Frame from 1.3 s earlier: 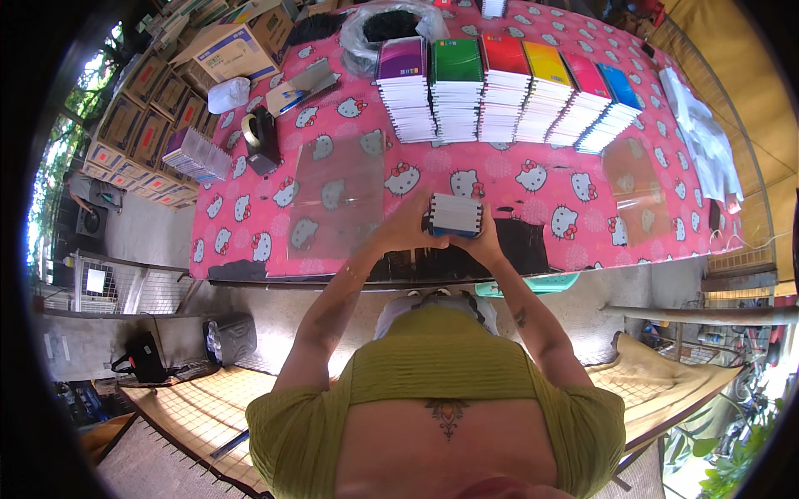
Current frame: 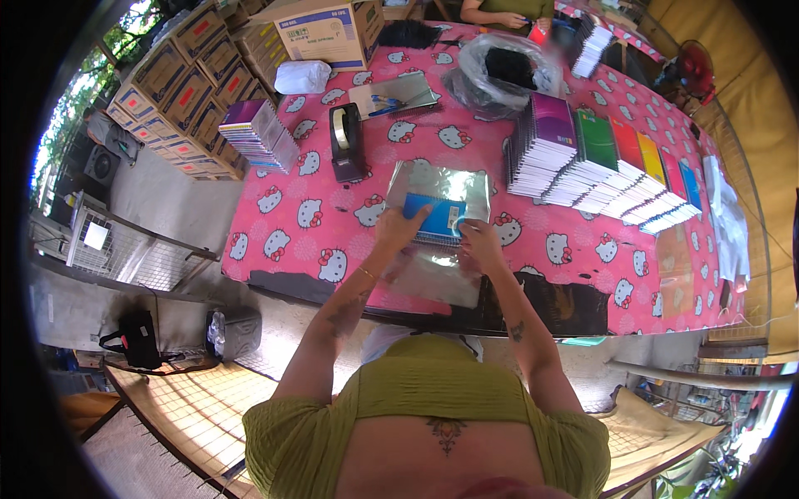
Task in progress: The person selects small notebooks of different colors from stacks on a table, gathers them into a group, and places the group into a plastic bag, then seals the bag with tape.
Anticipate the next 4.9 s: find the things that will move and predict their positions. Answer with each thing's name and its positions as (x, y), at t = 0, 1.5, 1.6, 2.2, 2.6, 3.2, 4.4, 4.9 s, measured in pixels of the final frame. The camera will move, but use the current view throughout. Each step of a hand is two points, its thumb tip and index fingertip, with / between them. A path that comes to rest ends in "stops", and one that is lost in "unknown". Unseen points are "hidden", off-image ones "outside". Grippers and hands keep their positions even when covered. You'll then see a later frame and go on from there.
left hand: (431, 208)/(403, 215) (399, 263)/(399, 260) (400, 264)/(400, 260) (391, 213)/(393, 214) (437, 180)/(437, 175) (439, 187)/(438, 185) (379, 223)/(374, 203) (343, 155)/(343, 151)
right hand: (460, 224)/(461, 222) (460, 277)/(454, 270) (458, 278)/(454, 271) (413, 263)/(419, 229) (411, 272)/(417, 231) (399, 268)/(418, 228) (441, 246)/(443, 222) (443, 244)/(444, 223)

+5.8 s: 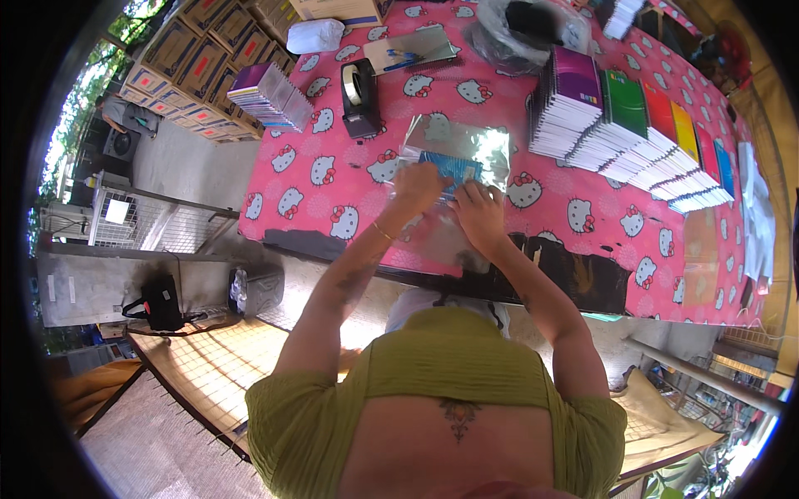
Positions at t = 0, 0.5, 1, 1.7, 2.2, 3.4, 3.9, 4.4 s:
bundle of small spiral notebooks: (449, 175) (450, 181) (447, 191) (440, 186) (440, 191) (449, 196) stops
clear plastic wrapper: (449, 175) (450, 184) (448, 186) (439, 182) (441, 187) (449, 193) stops
left hand: (450, 180)/(430, 183) (462, 207)/(465, 188) (394, 156)/(391, 145) (360, 124)/(358, 123) (416, 161)/(422, 156) (438, 195)/(444, 174) (443, 166)/(443, 143) (359, 106)/(358, 108)
right hand: (453, 206)/(456, 191) (461, 147)/(463, 156) (474, 191)/(471, 174) (432, 188)/(429, 160) (447, 186)/(461, 150) (455, 197)/(452, 174) (457, 176)/(472, 149) (463, 175)/(479, 156)

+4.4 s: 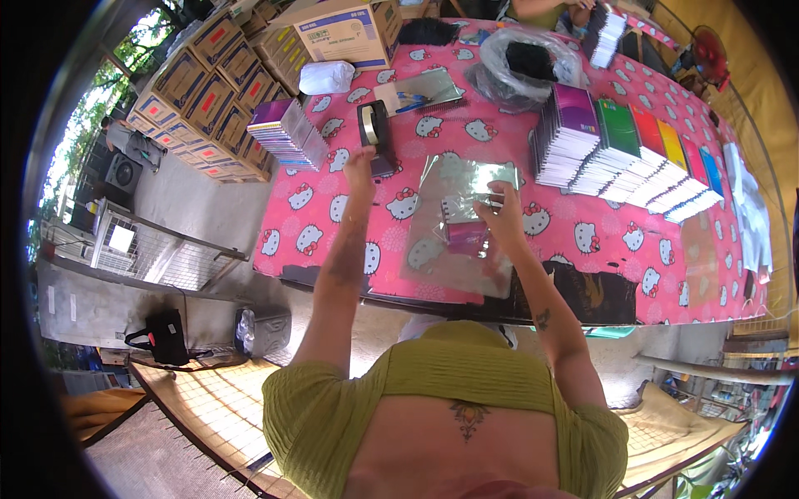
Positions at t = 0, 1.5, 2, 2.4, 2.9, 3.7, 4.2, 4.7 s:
bundle of small spiral notebooks: (466, 222) (475, 215) (485, 232) (473, 230) (459, 235) (483, 234) (485, 230) (496, 239)
clear plastic wrapper: (466, 220) (474, 209) (485, 227) (481, 227) (468, 229) (480, 230) (477, 223) (483, 231)
left hand: (371, 146)/(371, 148) (462, 224)/(448, 204) (418, 168)/(418, 161) (374, 154)/(376, 155) (457, 208)/(465, 197) (479, 210)/(485, 208) (467, 202)/(465, 176) (472, 231)/(475, 217)
right hand: (476, 206)/(489, 188) (487, 223)/(475, 209) (506, 200)/(507, 184) (465, 227)/(468, 209) (458, 226)/(461, 210) (487, 253)/(483, 225) (488, 202)/(485, 193) (490, 229)/(486, 205)

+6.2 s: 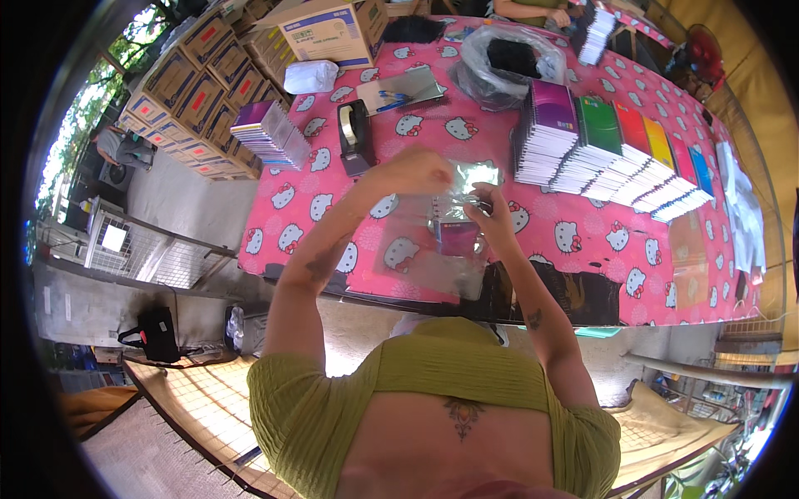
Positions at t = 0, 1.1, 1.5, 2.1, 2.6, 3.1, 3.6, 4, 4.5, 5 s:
bundle of small spiral notebooks: (459, 225) (231, 99) (244, 105) (419, 98) stops
clear plastic wrapper: (459, 222) (236, 98) (248, 105) hidden hidden hidden hidden hidden hidden hidden
small blue notebook: (702, 171) (702, 171) (702, 171) (702, 171) (676, 251) (661, 276) (661, 276) (661, 276) hidden hidden
small pink notebook: (682, 157) (682, 157) (682, 157) (682, 157) (700, 187) (640, 271) hidden hidden hidden hidden
small green notebook: (601, 125) (601, 125) (601, 125) (601, 125) (601, 125) (612, 119) (608, 276) (597, 267) stops
small red notebook: (633, 128) (633, 128) (633, 128) (633, 128) (633, 128) (648, 130) (621, 263) (642, 262) hidden hidden
small yellow notebook: (658, 142) (658, 142) (658, 142) (658, 142) (658, 142) (658, 142) (658, 142) (679, 152) (654, 272) (674, 295)
small pink notebook: hidden hidden hidden hidden hidden (697, 167) (697, 167) (699, 167) (654, 259) (652, 277)
small green notebook: hidden hidden hidden hidden hidden hidden (631, 137) (631, 137) (631, 137) (631, 189)
left hand: (446, 188)/(443, 183) (242, 94)/(219, 108) (254, 98)/(228, 116) (570, 142)/(574, 116) (679, 203)/(695, 194) (614, 156)/(627, 131) (618, 249)/(610, 244) (657, 163)/(669, 152) (612, 288)/(617, 271) (597, 180)/(604, 166)
right hand: (466, 208)/(473, 188) (469, 203)/(473, 189) (496, 238)/(495, 228) (679, 219)/(701, 207) (654, 273)/(656, 269) (636, 154)/(644, 132) (617, 280)/(616, 277) (678, 180)/(681, 164) (654, 246)/(659, 235) (654, 187)/(658, 175)

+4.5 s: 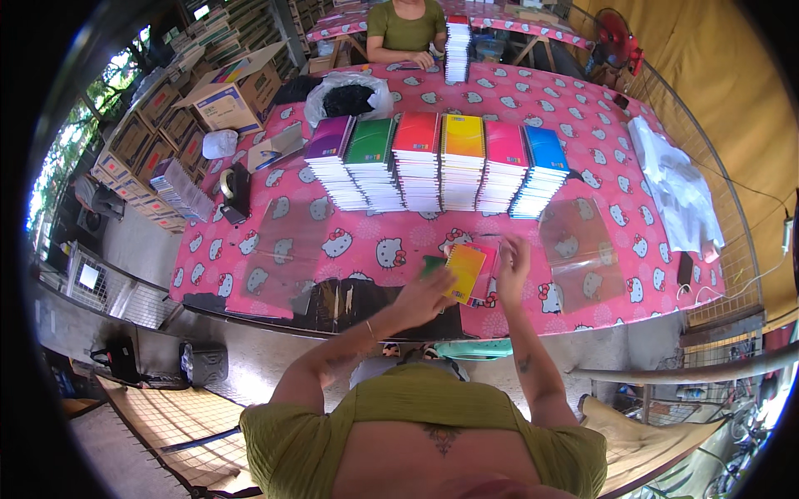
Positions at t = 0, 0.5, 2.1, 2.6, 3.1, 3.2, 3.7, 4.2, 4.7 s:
small yellow notebook: (463, 272) (443, 291) (443, 291) (443, 291) (443, 291) (443, 291) (443, 291) (443, 291) hidden
small pink notebook: (486, 259) (478, 279) hidden hidden hidden hidden hidden hidden hidden
small green notebook: (371, 141) (373, 188) (461, 263) (458, 261) (455, 263) (460, 263) (457, 263) (457, 263) (459, 245)
small purple notebook: (328, 137) (328, 137) (329, 135) (325, 133) (303, 139) (313, 126) (323, 129) (339, 137) (463, 273)
left hand: (449, 299)/(454, 280) (352, 190)/(353, 176) (311, 142)/(299, 148) (318, 145)/(312, 154) (307, 149)/(298, 150) (320, 142)/(309, 140) (319, 139)/(299, 141) (341, 154)/(339, 141) (471, 301)/(465, 271)
right hand: (500, 246)/(505, 233) (460, 181)/(454, 166) (467, 264)/(489, 238) (465, 268)/(487, 243) (462, 269)/(486, 244) (467, 269)/(491, 245) (464, 268)/(487, 243) (466, 269)/(486, 245) (503, 262)/(491, 259)

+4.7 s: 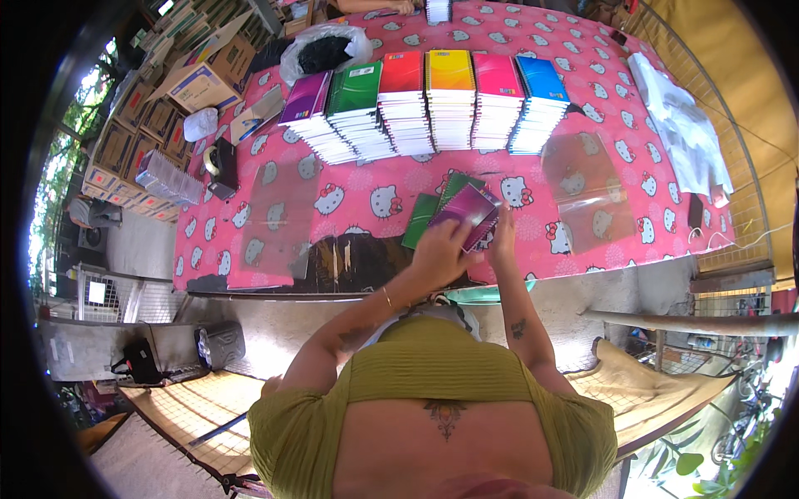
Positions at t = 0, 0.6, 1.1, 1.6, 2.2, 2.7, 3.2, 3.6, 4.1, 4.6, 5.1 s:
small green notebook: (418, 221) (418, 221) (425, 236) (437, 216) hidden hidden hidden hidden hidden hidden hidden
small purple notebook: (464, 216) (448, 210) (458, 250) (468, 234) (465, 225) hidden hidden hidden hidden hidden hidden
bundle of small spiral notebooks: hidden (453, 209) (462, 242) (465, 229) (461, 226) (440, 221) (439, 225) (442, 226) (447, 227) (275, 218) (293, 205)
left hand: (475, 245)/(466, 213) (443, 211)/(418, 184) (428, 220)/(427, 208) (434, 200)/(425, 194) (425, 247)/(429, 216) (444, 245)/(423, 199) (440, 247)/(423, 206) (437, 251)/(424, 209) (449, 249)/(440, 206) (266, 205)/(270, 206) (280, 190)/(274, 204)
right hand: (506, 201)/(494, 199) (460, 200)/(484, 183) (482, 244)/(490, 223) (488, 213)/(482, 204) (470, 205)/(467, 195) (436, 242)/(459, 192) (428, 244)/(449, 206) (431, 247)/(450, 213) (434, 245)/(446, 214) (316, 233)/(315, 197) (311, 198)/(322, 194)

